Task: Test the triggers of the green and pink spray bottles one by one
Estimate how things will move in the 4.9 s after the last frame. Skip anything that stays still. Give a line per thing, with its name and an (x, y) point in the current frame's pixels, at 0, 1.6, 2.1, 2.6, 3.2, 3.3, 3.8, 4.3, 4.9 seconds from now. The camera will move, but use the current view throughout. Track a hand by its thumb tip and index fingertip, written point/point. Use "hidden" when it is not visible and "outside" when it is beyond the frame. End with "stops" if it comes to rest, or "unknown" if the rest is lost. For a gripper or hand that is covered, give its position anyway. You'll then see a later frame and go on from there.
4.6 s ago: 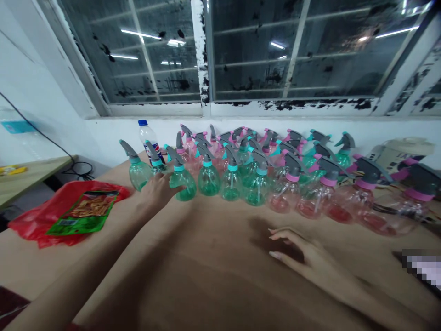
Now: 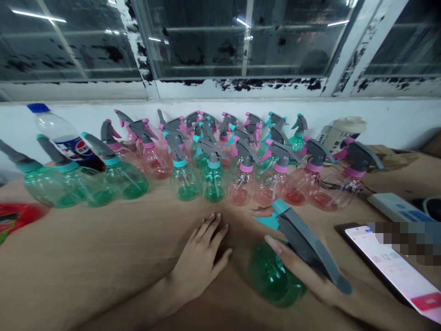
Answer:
green spray bottle with grey and teal trigger: (279, 262) (285, 271) (285, 270) (286, 271) (289, 273) (289, 273) (292, 275) (318, 303) hidden
right hand: (272, 239)/(258, 218) (273, 239)/(267, 239) (273, 242)/(259, 222) unknown

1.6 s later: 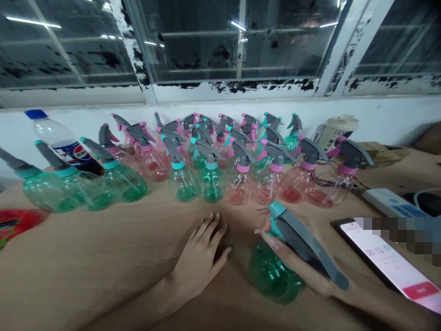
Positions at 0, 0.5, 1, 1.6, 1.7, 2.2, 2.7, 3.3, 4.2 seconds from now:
green spray bottle with grey and teal trigger: (277, 262) (276, 260) (277, 261) (279, 263) (279, 263) (281, 265) (303, 287) hidden (142, 195)
left hand: (228, 250)/(227, 226) (227, 249)/(226, 227) (227, 249)/(227, 226) (227, 249)/(227, 226) (227, 249)/(227, 226) (227, 249)/(227, 227) (237, 267)/(240, 240) (246, 295)/(232, 249) (148, 196)/(133, 184)
right hand: (269, 235)/(263, 236) (269, 238)/(255, 219) unknown

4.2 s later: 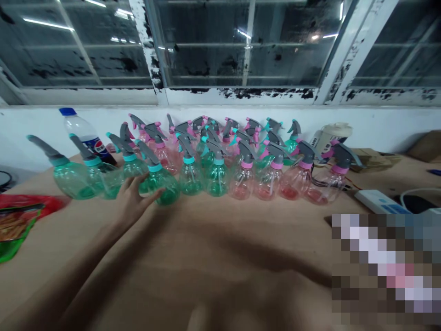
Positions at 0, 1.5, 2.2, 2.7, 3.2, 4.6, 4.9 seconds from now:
green spray bottle with grey and teal trigger: (191, 174) (190, 173) (214, 198) (240, 226) (270, 225) (271, 220) (270, 220)
left hand: (162, 186)/(148, 176) (196, 183)/(176, 175) unknown

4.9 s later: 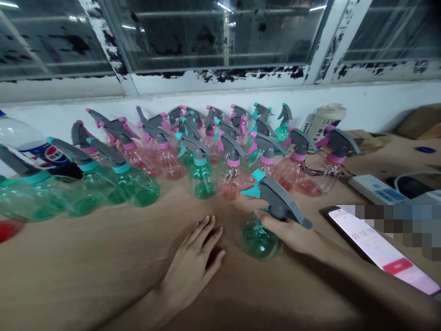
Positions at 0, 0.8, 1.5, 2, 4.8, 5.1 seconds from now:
green spray bottle with grey and teal trigger: (263, 230) (266, 231) (267, 234) (268, 234) (267, 241) (266, 241)
right hand: (257, 211)/(249, 194) (257, 209)/(254, 201) (259, 211)/(264, 214) (249, 219)/(250, 205) (249, 219)/(246, 219) (250, 216)/(254, 217)

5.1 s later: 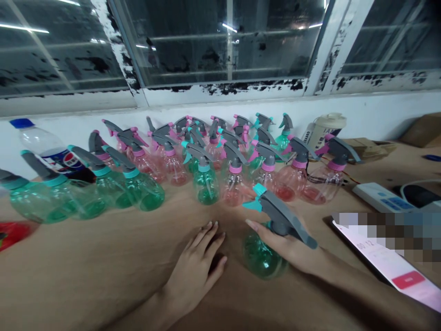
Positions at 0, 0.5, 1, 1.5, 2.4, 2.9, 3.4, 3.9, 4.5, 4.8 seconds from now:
green spray bottle with grey and teal trigger: (267, 246) (267, 248) (268, 248) (267, 247) (265, 248) (201, 278) (160, 264) (171, 209) (170, 194) (171, 189)
left hand: (223, 258)/(225, 236) (222, 258)/(225, 236) (223, 258)/(225, 236) (223, 258)/(226, 237) (226, 264)/(228, 239) (210, 311)/(193, 252) unknown
right hand: (251, 221)/(255, 221) (249, 222)/(255, 224) (253, 222)/(269, 234) (253, 221)/(270, 237) (248, 228)/(244, 204) (160, 280)/(176, 224) (117, 311)/(151, 204) (203, 189)/(210, 175) (198, 178)/(206, 170) (196, 179)/(206, 173)

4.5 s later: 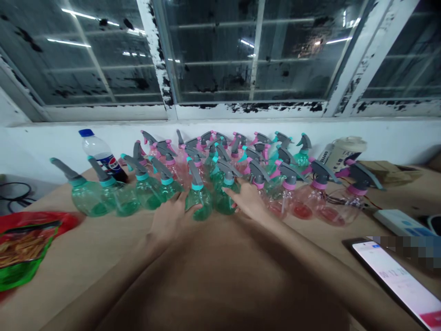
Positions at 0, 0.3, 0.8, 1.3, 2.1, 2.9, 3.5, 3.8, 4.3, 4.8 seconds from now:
green spray bottle with grey and teal trigger: (198, 200) (199, 195) (200, 192) stops
green spray bottle with grey and teal trigger: (226, 195) (225, 196) (227, 215) (248, 236) (279, 254) (274, 239) (290, 243) (308, 245) (312, 253) (305, 258)
left hand: (199, 203)/(193, 189) (201, 198)/(192, 185) (201, 196)/(191, 185) (215, 233)/(210, 219) (286, 289)/(270, 239) (267, 269)/(259, 228) (239, 247)/(242, 225) (225, 239)/(226, 219) (229, 246)/(233, 227) (235, 254)/(237, 237)
right hand: (225, 188)/(230, 181) (223, 189)/(231, 183) (222, 210)/(234, 195) (245, 236)/(257, 221) (277, 251)/(276, 222) (273, 221)/(272, 217) (289, 222)/(292, 227) (308, 226)/(312, 229) (311, 233)/(319, 240) (304, 237)/(313, 246)

